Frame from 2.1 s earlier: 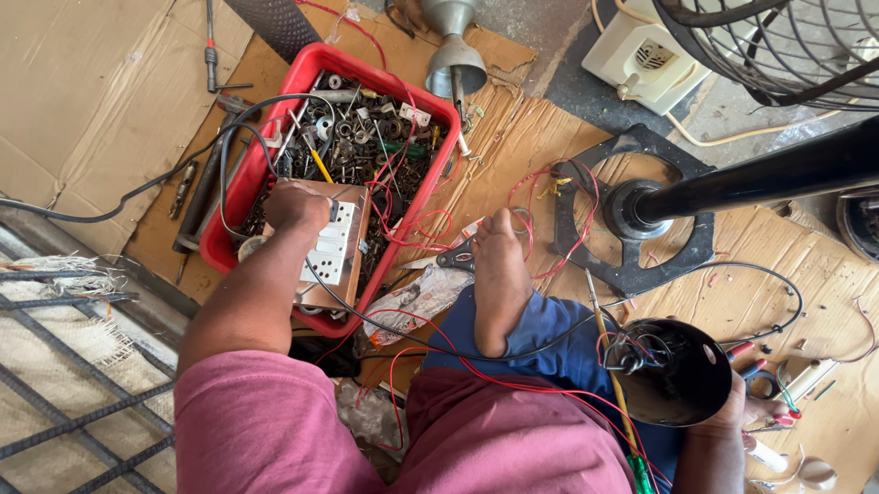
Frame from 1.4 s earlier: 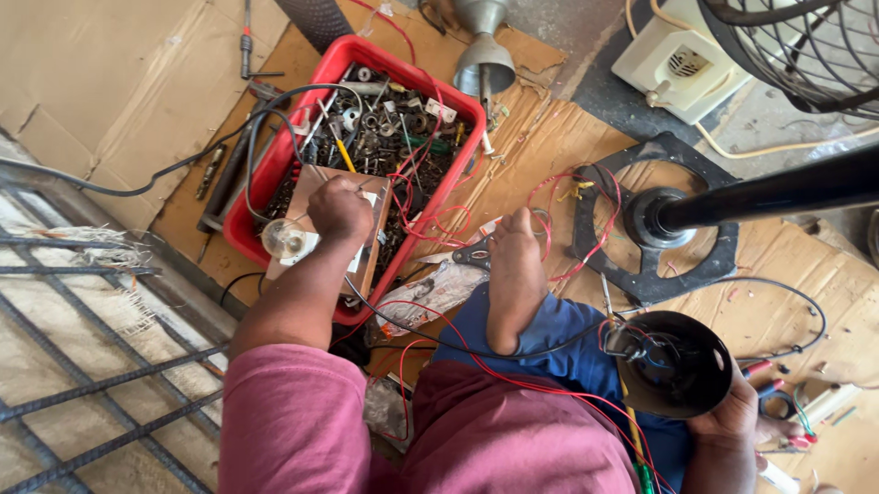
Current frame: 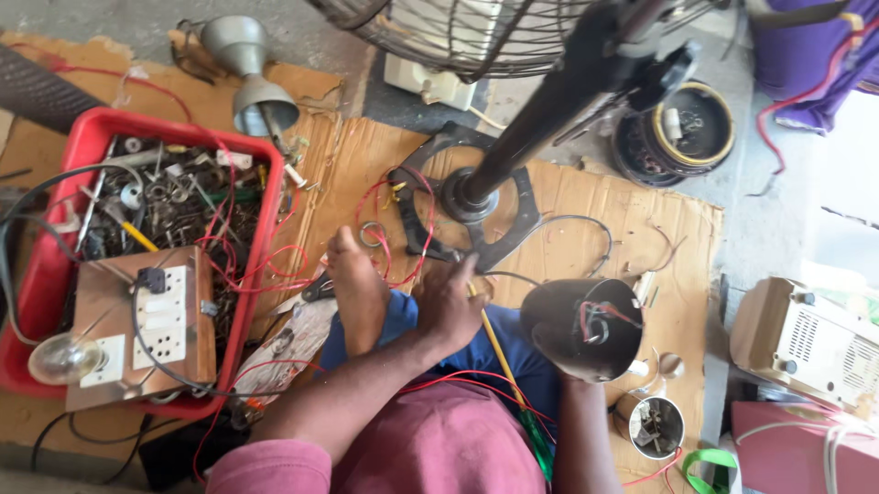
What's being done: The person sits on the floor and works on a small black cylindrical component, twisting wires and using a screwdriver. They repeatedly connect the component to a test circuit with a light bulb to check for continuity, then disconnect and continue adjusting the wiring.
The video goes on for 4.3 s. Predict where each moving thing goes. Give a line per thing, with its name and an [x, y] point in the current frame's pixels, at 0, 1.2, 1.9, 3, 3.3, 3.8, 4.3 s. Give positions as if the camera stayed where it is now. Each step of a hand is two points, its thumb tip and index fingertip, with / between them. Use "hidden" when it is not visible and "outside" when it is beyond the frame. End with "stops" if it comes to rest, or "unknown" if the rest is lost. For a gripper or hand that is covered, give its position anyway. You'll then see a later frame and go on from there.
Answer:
black cylindrical housing with wires: [582, 328] [566, 317] [547, 288] [563, 276] [566, 268] [545, 266] [545, 266]
left hand: [489, 301]/[482, 271] [511, 276]/[517, 273] [494, 275]/[498, 265] [507, 275]/[508, 257] [523, 286]/[528, 254] [455, 274]/[457, 256] [218, 269]/[208, 256]
right hand: [605, 303]/[582, 281] [631, 308]/[580, 266] [572, 276]/[558, 264] [591, 262]/[575, 250] [575, 270]/[586, 268] [578, 319]/[573, 317] [486, 382]/[503, 370]

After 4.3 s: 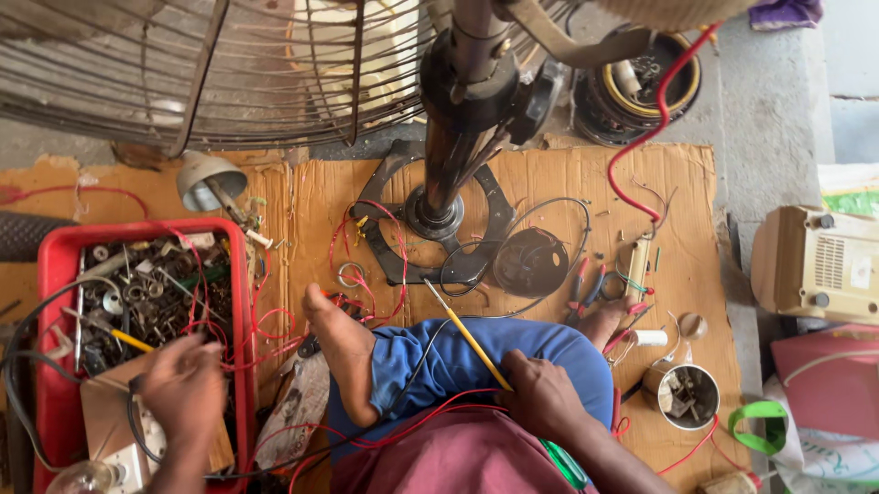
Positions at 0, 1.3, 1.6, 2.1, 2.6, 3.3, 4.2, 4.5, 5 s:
long yellow screwdriver with green handle: [499, 377] [754, 430] [820, 442] [634, 368] [599, 360] [638, 370] [608, 343] [618, 348] [645, 363]
left hand: [213, 349]/[200, 340] [137, 393]/[101, 387] [127, 384]/[98, 379] [125, 379]/[110, 378] [134, 375]/[122, 374] [118, 393]/[96, 393] [125, 400]/[98, 396] [134, 395]/[103, 392] [149, 394]/[105, 394]
right hand: [500, 392]/[514, 376] [814, 463]/[802, 427] [794, 450]/[805, 424] [664, 421]/[667, 405] [629, 407]/[626, 387] [693, 432]/[688, 391] [651, 378]/[645, 352] [665, 388]/[656, 357] [711, 411]/[698, 375]

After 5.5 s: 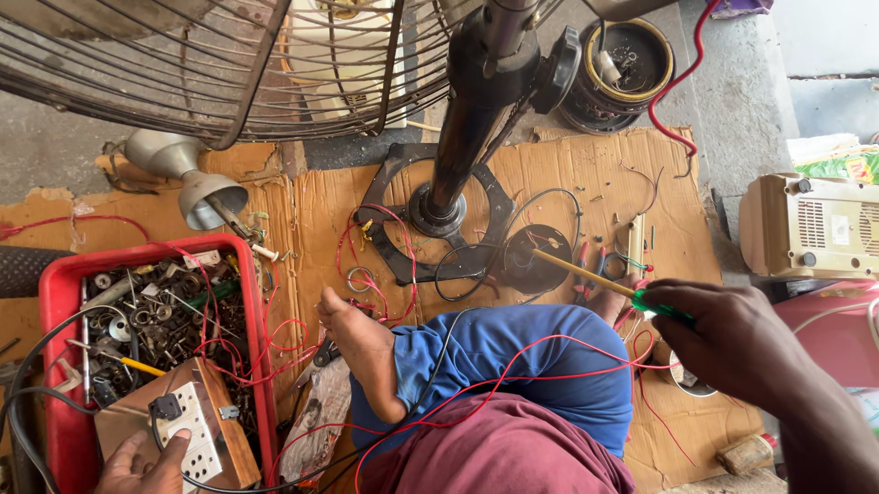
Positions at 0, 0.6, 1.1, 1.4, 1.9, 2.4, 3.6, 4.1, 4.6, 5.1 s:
black cylindrical housing with wires: [534, 258] [534, 258] [534, 258] [534, 258] [534, 258] [534, 258] [534, 258] [534, 258] [537, 260] [572, 265]
long yellow screwdriver with green handle: [611, 285] [615, 286] [608, 295] [624, 298] [666, 317] [679, 430] [619, 434] [609, 431] [599, 427] [586, 423]
left hand: [192, 415]/[146, 422] [198, 421]/[172, 422] [200, 422]/[175, 422] [201, 421]/[172, 419] [186, 425]/[156, 428] [187, 411]/[172, 411] unknown
right hand: [656, 321]/[644, 296] [655, 315]/[647, 293] [651, 320]/[638, 296] [673, 326]/[665, 302] [731, 352]/[717, 327] [791, 466]/[773, 441] [633, 435]/[625, 415] [565, 283]/[564, 273] [521, 265]/[556, 244] [583, 296]/[579, 261]

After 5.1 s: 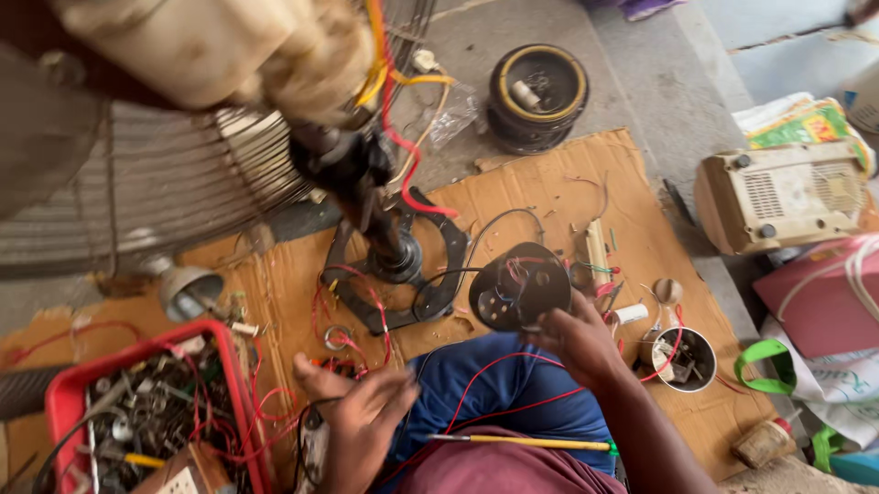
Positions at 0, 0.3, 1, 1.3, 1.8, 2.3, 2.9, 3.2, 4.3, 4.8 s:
black cylindrical housing with wires: [521, 288] [478, 347] [464, 370] [464, 364] [469, 353] [467, 357] [474, 350] [465, 352] [462, 345] [446, 335]
left hand: [411, 396]/[407, 374] [467, 360]/[453, 325] [390, 355]/[379, 335] [466, 361]/[452, 338] [402, 366]/[400, 347] [374, 373]/[372, 360] [392, 359]/[386, 352] [440, 353]/[436, 329] [426, 335]/[421, 333] [407, 315]/[410, 311]
right hand: [545, 313]/[537, 279] [518, 375]/[509, 347] [495, 392]/[485, 322] [484, 397]/[488, 320] [507, 362]/[489, 319] [514, 361]/[493, 342] [509, 359]/[502, 323] [500, 365]/[501, 320] [478, 366]/[488, 320] [476, 350]/[477, 320]

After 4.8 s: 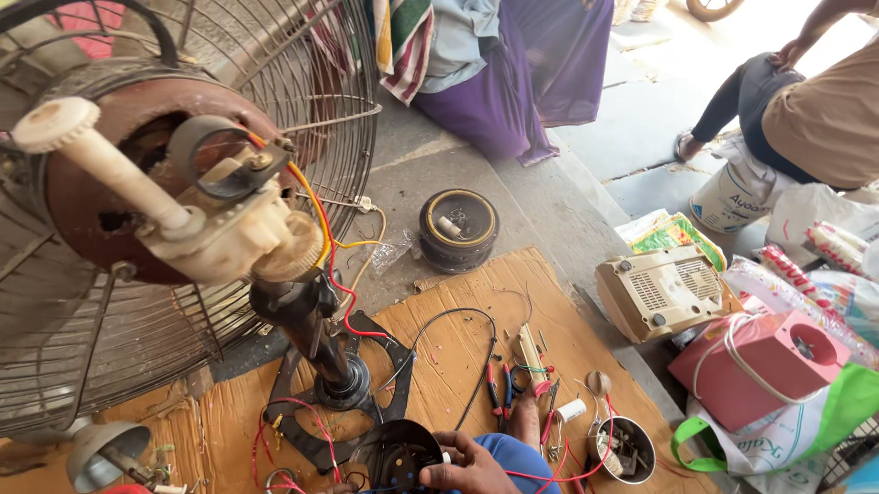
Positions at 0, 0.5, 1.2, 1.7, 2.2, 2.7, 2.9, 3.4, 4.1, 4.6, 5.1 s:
black cylindrical housing with wires: [398, 460] [429, 454] [464, 378] [452, 380] [458, 378] [459, 387] stops
black power plug with cord: hidden hidden outside outside [291, 448] stops
left hand: [357, 444]/[360, 439] outside outside outside/[334, 480] [479, 370]/[477, 392] [447, 393]/[443, 405] [423, 392]/[425, 386] [410, 420]/[409, 416] [417, 417]/[415, 410] [430, 414]/[437, 414] [432, 424]/[435, 417]
right hand: [431, 472]/[430, 440] [474, 450]/[461, 442] [489, 390]/[485, 368] [468, 392]/[461, 372] [479, 403]/[474, 372] [489, 401]/[487, 387] [494, 398]/[494, 385] [494, 383]/[498, 383] [501, 381]/[500, 379] [457, 406]/[447, 400] [452, 424]/[443, 425]

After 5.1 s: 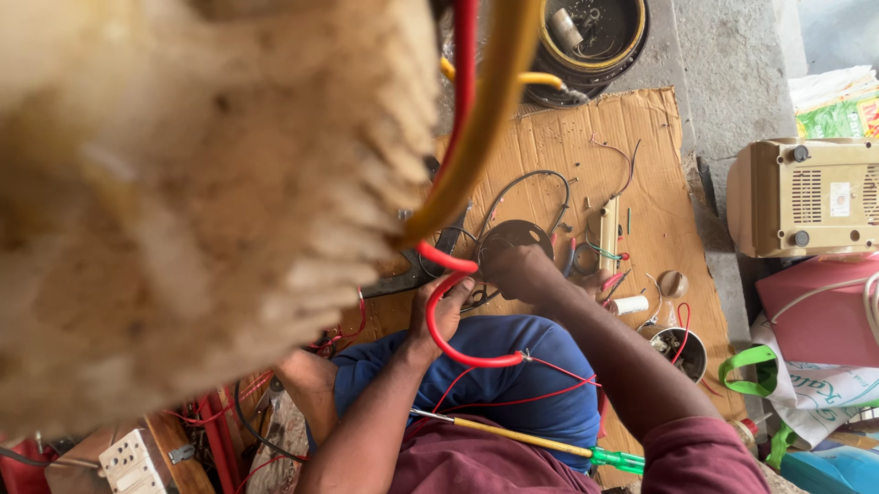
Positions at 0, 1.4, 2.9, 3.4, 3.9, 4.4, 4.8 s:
black cylindrical housing with wires: [515, 254] [515, 254] [515, 254] [515, 254] [515, 254] [508, 259] [527, 216]
left hand: [472, 279]/[477, 272] [453, 295]/[462, 289] [484, 291]/[490, 292] [483, 290]/[491, 283] [480, 278]/[487, 271] [461, 255]/[466, 252] [473, 246]/[477, 237]
right hand: [492, 281]/[482, 279] [470, 288]/[463, 284] [493, 296]/[487, 287] [502, 280]/[496, 295] [499, 269]/[496, 270] [532, 246]/[556, 249] [540, 236]/[551, 226]

